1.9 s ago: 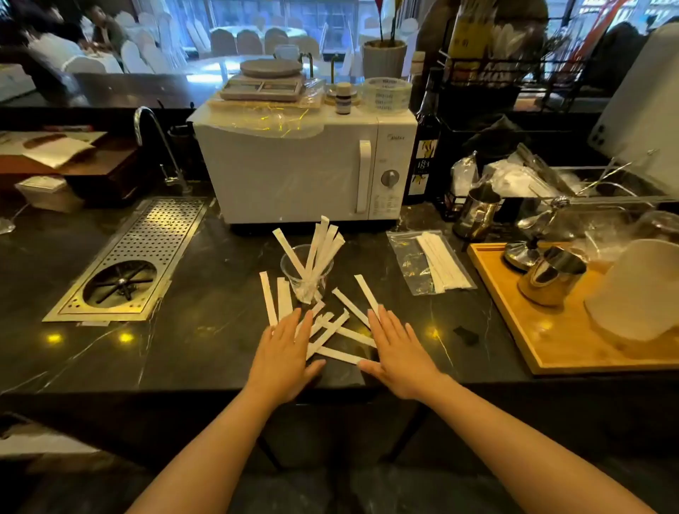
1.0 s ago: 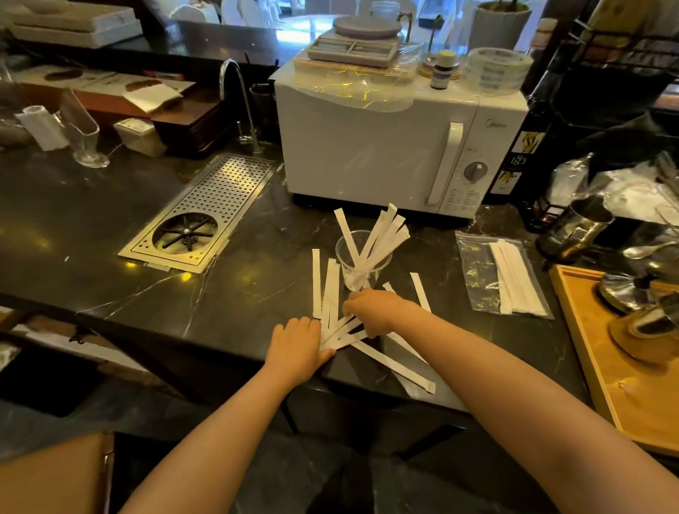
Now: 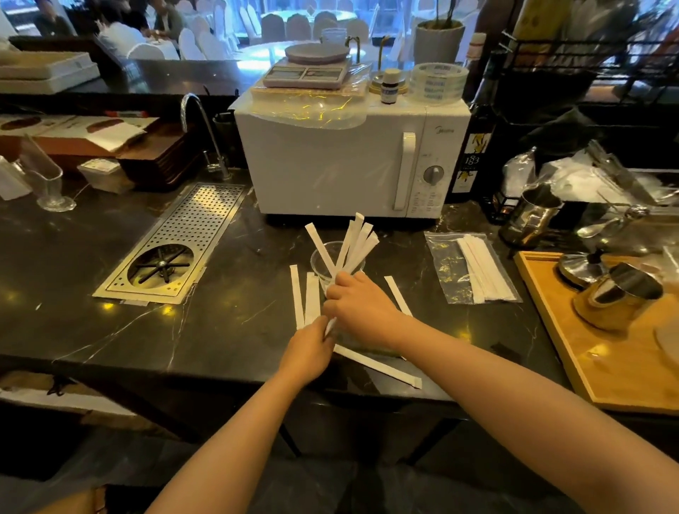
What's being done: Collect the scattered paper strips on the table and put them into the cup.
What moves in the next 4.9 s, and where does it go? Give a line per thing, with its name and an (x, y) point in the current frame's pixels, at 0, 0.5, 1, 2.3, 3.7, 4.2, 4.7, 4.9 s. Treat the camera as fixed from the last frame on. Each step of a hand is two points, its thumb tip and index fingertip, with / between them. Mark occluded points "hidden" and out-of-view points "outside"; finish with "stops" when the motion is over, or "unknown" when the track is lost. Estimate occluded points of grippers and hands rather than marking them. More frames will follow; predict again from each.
bunch of white paper strips: (330, 325) (339, 316) (297, 334) (289, 355) (270, 383) (134, 289) (128, 270) (133, 269)
left hand: (334, 327)/(335, 326) (341, 324)/(347, 334) (327, 317)/(330, 342) (327, 336)/(331, 352) (284, 317)/(298, 327) (243, 292)/(245, 298) (251, 283)/(251, 290) (255, 283)/(257, 289)
right hand: (344, 339)/(336, 323) (360, 311)/(350, 275) (368, 339)/(405, 286) (395, 337)/(394, 330) (320, 314)/(322, 322) (290, 308)/(305, 300) (302, 307)/(313, 292) (312, 306)/(317, 295)

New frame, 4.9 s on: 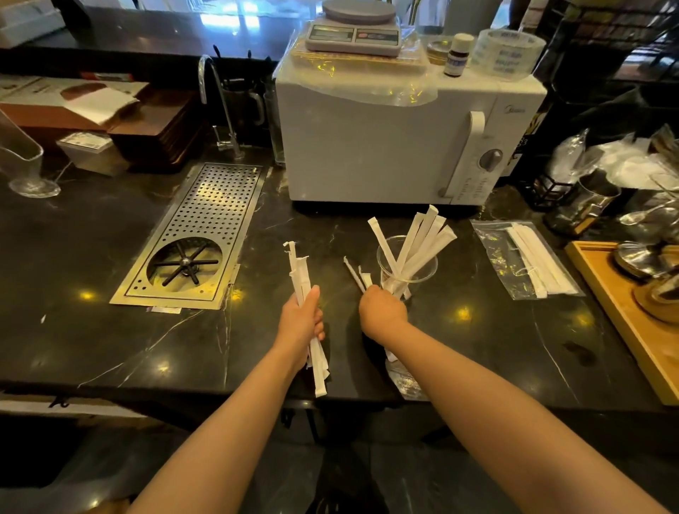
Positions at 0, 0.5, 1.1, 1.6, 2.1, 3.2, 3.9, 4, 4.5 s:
bunch of white paper strips: (308, 320) (307, 314) (339, 278) (347, 289) (343, 285) (410, 248) stops
left hand: (318, 286)/(321, 293) (330, 283)/(325, 291) (360, 263)/(359, 264) (358, 276)/(367, 275) (350, 287)/(355, 267) (420, 240)/(413, 232) (394, 221)/(395, 209) (391, 219)/(390, 207) (412, 209)/(408, 178)
right hand: (374, 307)/(374, 294) (344, 309)/(352, 314) (343, 302)/(338, 287) (326, 288)/(331, 272) (326, 280)/(328, 267) (407, 232)/(408, 220) (423, 230)/(413, 212) (427, 235)/(414, 208) (426, 229)/(455, 187)

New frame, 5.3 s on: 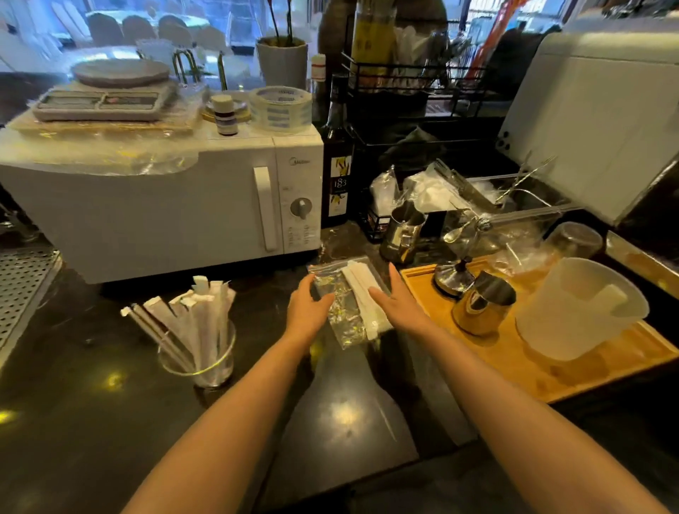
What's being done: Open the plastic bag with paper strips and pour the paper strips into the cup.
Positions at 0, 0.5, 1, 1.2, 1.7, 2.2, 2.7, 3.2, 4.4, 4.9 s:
clear plastic zip bag: (351, 301) (356, 299) (354, 300) (354, 299) (336, 297) (249, 374) (218, 391) (238, 405) (246, 425) (245, 425)
stack of white paper strips: (367, 299) (369, 297) (364, 300) (363, 300) (347, 303) (254, 384) (222, 417) (239, 429) (243, 450) (244, 453)
left hand: (334, 291)/(315, 271) (334, 300)/(310, 298) (343, 313)/(345, 308) (337, 311)/(342, 310) (328, 312)/(326, 314) (235, 319)/(229, 345) (211, 341)/(202, 366) (252, 337)/(248, 363) (262, 355)/(257, 376) (265, 366)/(263, 387)
right hand: (366, 287)/(388, 263) (374, 286)/(393, 275) (367, 309)/(375, 308) (369, 309)/(377, 305) (362, 315)/(364, 308) (289, 371)/(289, 362) (245, 368)/(237, 332) (218, 377)/(241, 371) (243, 385)/(239, 392) (245, 395)/(252, 399)

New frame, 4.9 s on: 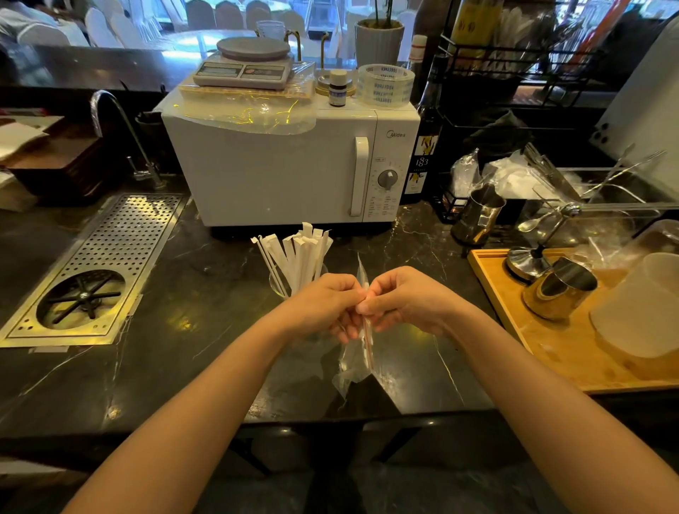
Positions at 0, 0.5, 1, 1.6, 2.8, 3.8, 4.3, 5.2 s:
clear plastic zip bag: (355, 331) (355, 329) (352, 329) (349, 329) (350, 335) (344, 276) (319, 254) (307, 205)
stack of white paper strips: (352, 352) (350, 351) (348, 346) (342, 349) (348, 331) (336, 302) (284, 249) (309, 219)
left hand: (372, 291)/(371, 305) (361, 284)/(366, 299) (364, 266)/(364, 295) (352, 262)/(362, 289) (306, 308)/(306, 301) (315, 304)/(355, 300) (308, 249)/(310, 235) (313, 211)/(312, 181)
right hand: (354, 310)/(363, 311) (351, 290)/(359, 300) (348, 279)/(342, 299) (348, 271)/(348, 290) (394, 304)/(402, 309) (386, 247)/(407, 257) (420, 255)/(380, 236) (302, 235)/(307, 197)

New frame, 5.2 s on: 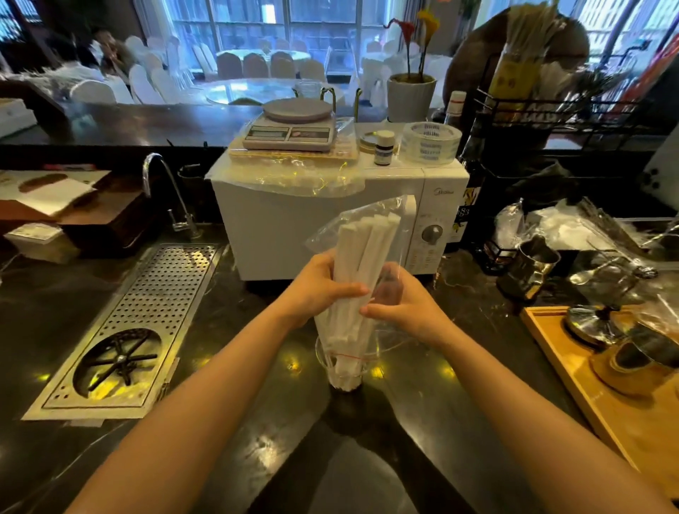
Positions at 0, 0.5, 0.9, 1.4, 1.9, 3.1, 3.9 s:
clear plastic zip bag: (364, 278) (366, 297) (365, 300) (357, 291) (348, 252) (451, 273) (476, 341)
stack of white paper strips: (358, 284) (359, 307) (359, 311) (351, 328) (353, 334) stops
left hand: (372, 286)/(370, 253) (374, 285)/(372, 259) (348, 325)/(343, 310) (341, 305)/(338, 303) (327, 243)/(320, 246) (438, 285)/(410, 213) (454, 375)/(466, 380)
right hand: (357, 309)/(363, 269) (367, 302)/(372, 272) (377, 285)/(381, 289) (356, 283)/(359, 274) (371, 245)/(384, 237) (501, 256)/(500, 263) (519, 364)/(512, 365)

